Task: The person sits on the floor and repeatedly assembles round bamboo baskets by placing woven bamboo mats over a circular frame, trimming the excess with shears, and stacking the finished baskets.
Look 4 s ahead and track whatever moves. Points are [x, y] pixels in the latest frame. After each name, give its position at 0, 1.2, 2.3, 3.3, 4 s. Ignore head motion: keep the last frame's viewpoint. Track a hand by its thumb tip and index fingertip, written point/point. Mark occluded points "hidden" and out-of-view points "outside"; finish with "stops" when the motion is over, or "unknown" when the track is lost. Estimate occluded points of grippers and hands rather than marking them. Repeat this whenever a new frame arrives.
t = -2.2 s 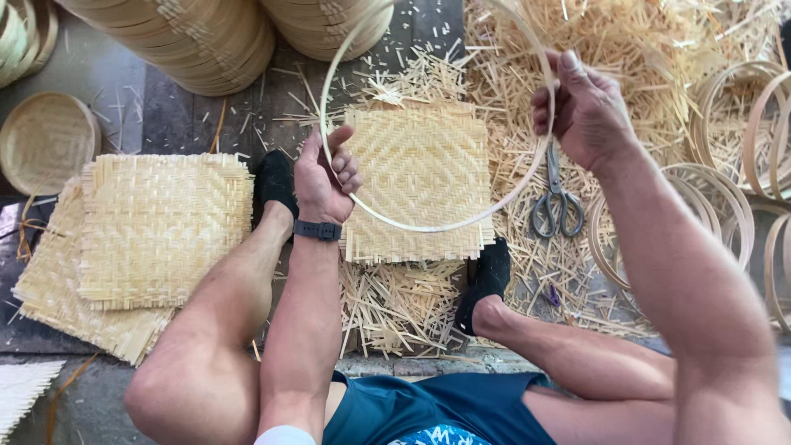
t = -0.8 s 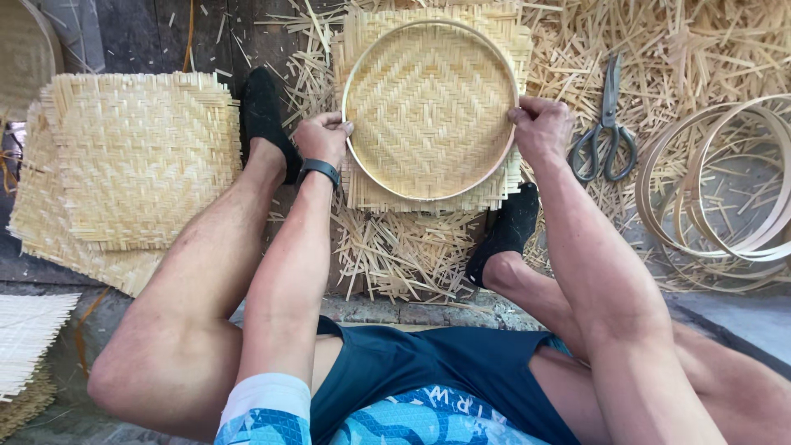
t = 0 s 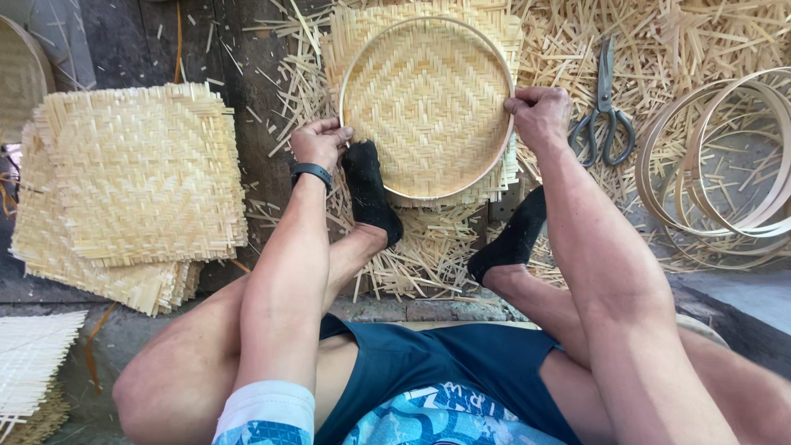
bamboo hoop: [428, 108] [437, 122] [440, 143] [456, 142] [459, 136]
woven bamboo mat: [426, 105] [440, 114] [441, 139] [454, 137] [460, 136]
left hand: [347, 128]/[340, 121] [426, 41]/[427, 38] [392, 52]/[381, 75] [364, 120]/[368, 135] [379, 116]/[366, 122]
right hand: [507, 102]/[516, 91] [441, 79]/[446, 43] [493, 46]/[494, 72] [557, 147]/[555, 154] [551, 106]/[530, 112]

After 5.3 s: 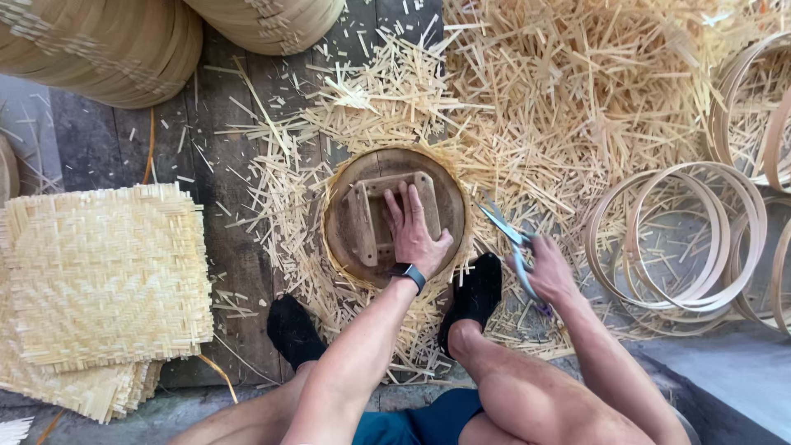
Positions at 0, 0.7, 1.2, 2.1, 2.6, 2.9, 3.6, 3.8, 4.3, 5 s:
bamboo hoop: [395, 218] [394, 221] [397, 223] [391, 225] [392, 225] [394, 226] [392, 228] stops
woven bamboo mat: [395, 218] [394, 221] [397, 223] [391, 225] [392, 225] [394, 226] [392, 228] stops
round wooden mold with feet: [395, 218] [394, 221] [397, 223] [391, 225] [392, 225] [394, 226] [392, 228] stops
metal shears: [517, 244] [490, 205] [491, 214] [490, 198] [491, 198] [470, 185] [473, 191] [463, 183] [467, 189] [458, 187]
left hand: [446, 233]/[408, 184] [439, 249]/[415, 190] [437, 254]/[420, 195] [427, 259]/[404, 202] [443, 245]/[406, 202] [441, 252]/[409, 206] [411, 284]/[415, 227] [402, 283]/[410, 229] [431, 228]/[382, 186] [424, 255]/[403, 195]
right hand: [503, 256]/[525, 238] [494, 217]/[510, 204] [496, 225]/[514, 223] [503, 208]/[518, 208] [492, 209]/[514, 202] [484, 194]/[499, 180] [483, 204]/[503, 183] [487, 192]/[493, 182] [484, 198]/[496, 187] [471, 203]/[491, 181]

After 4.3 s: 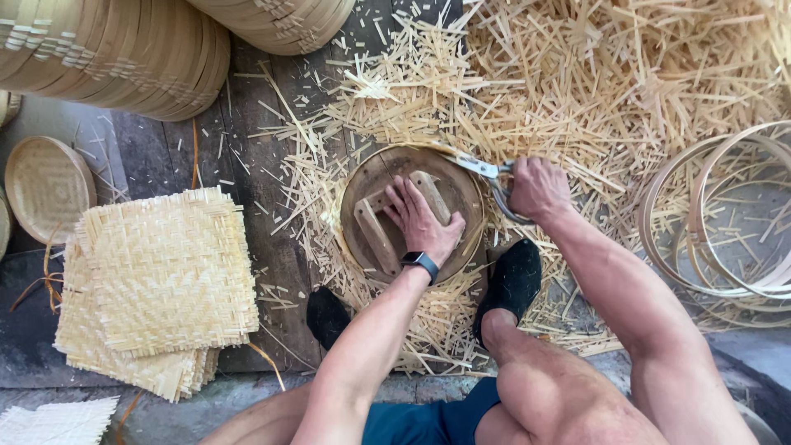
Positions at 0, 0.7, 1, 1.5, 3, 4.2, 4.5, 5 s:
bamboo hoop: [412, 216] [412, 220] [406, 219] [408, 225] [418, 228] [416, 232] [417, 228] [420, 224]
round wooden mold with feet: [412, 216] [412, 220] [406, 219] [408, 225] [418, 228] [419, 232] [417, 228] [420, 224]
metal shears: [492, 172] [482, 171] [514, 169] [493, 176] [478, 171] [572, 160] stops
left hand: [457, 215]/[403, 176] [452, 242]/[425, 183] [438, 256]/[429, 191] [448, 222]/[391, 204] [435, 280]/[439, 216] [437, 157]/[435, 160] [368, 189]/[359, 182] [353, 239]/[356, 247]
right hand: [513, 180]/[526, 167] [498, 186]/[519, 161] [521, 181]/[541, 177] [506, 190]/[527, 168] [497, 186]/[519, 162] [477, 206]/[484, 208] [481, 231]/[486, 226] [481, 234]/[488, 230]

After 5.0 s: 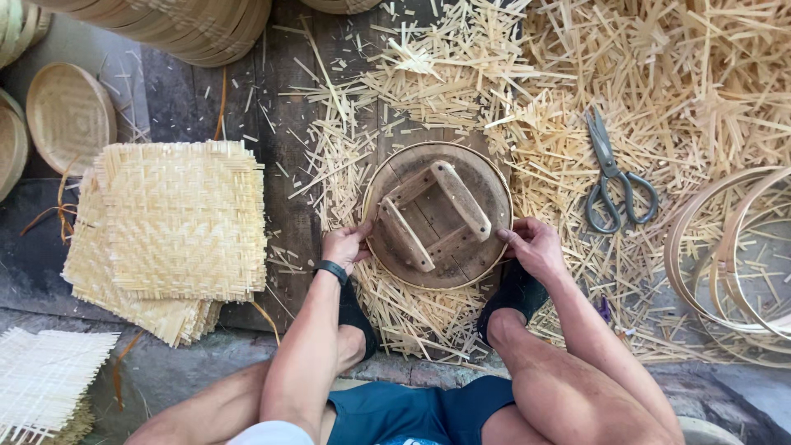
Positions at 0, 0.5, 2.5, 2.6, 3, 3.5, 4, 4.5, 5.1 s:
bamboo hoop: [438, 216] [439, 199] [452, 186] [448, 177] [494, 89] outside hidden hidden hidden
woven bamboo mat: hidden hidden [453, 186] [448, 175] [494, 89] outside hidden hidden hidden
round wooden mold with feet: [438, 216] [439, 198] hidden hidden [437, 201] stops
left hand: [367, 223]/[368, 231] [407, 264]/[402, 262] [416, 148]/[401, 128] [492, 246]/[481, 199] [421, 175]/[432, 164] outside [293, 97]/[244, 38] [269, 236]/[222, 217] [256, 238]/[224, 230]
right hand: [500, 234]/[506, 232] [501, 229]/[507, 229] [560, 236]/[536, 231] [547, 232]/[532, 229] [541, 233]/[530, 232] [533, 237]/[527, 235] [521, 235]/[516, 248] [475, 245]/[465, 258] [486, 238]/[474, 243]

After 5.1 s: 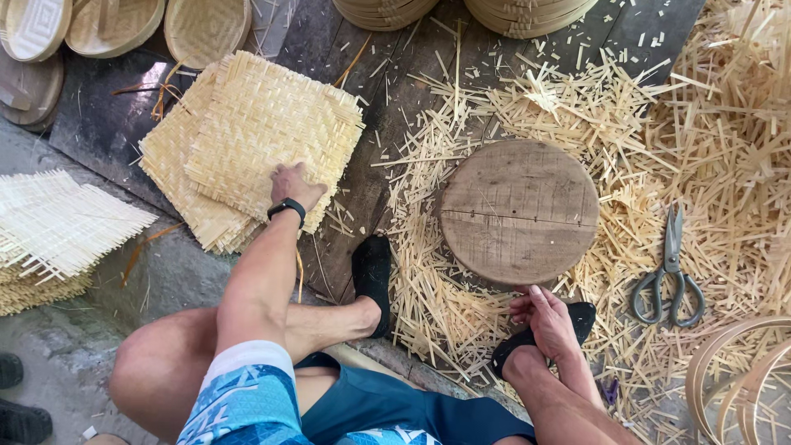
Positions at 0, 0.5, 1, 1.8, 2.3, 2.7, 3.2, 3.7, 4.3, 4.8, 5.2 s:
woven bamboo mat: [274, 138] [382, 114] [543, 221] [572, 209] [539, 217] [529, 219] [537, 218] stops
bamboo hoop: hidden hidden outside outside outside outside outside outside [608, 234] [608, 295] [611, 303]
left hand: [326, 187]/[301, 166] [370, 180]/[370, 183] [457, 221]/[448, 196] [508, 265]/[504, 270] [454, 206]/[444, 200] [439, 199]/[429, 190] [422, 149]/[391, 133] [559, 227]/[561, 231] [467, 138]/[476, 168] [538, 213]/[535, 245] [539, 198]/[539, 230]
right hand: [536, 289]/[520, 289] [601, 274]/[575, 271] [584, 267]/[589, 259] [507, 267]/[532, 237] [511, 263]/[529, 227] [752, 382]/outside outside outside outside [630, 245]/[722, 230] [695, 220]/[730, 262]

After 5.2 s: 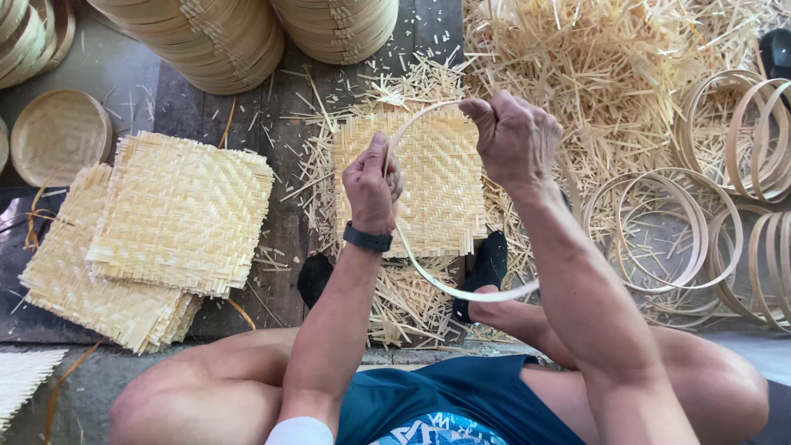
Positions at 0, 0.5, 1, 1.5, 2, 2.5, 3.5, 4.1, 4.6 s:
bamboo hoop: [467, 200] [459, 192] [411, 148] [395, 161] [395, 182] [399, 178] [398, 188] [397, 199] [393, 198]
left hand: [378, 142]/[391, 165] [353, 142]/[362, 175] [310, 148]/[325, 151] [301, 152]/[314, 165] [326, 187]/[318, 170] [331, 181]/[324, 174] [335, 191]/[327, 191] [400, 121]/[394, 117] [399, 112]/[391, 118]
right hand: [468, 107]/[504, 129] [523, 86]/[526, 111] [497, 134]/[489, 130] [484, 142]/[464, 147] [456, 171]/[461, 164] [463, 174]/[464, 168] [457, 177]/[460, 174] [380, 234]/[380, 208] [424, 118]/[420, 117]

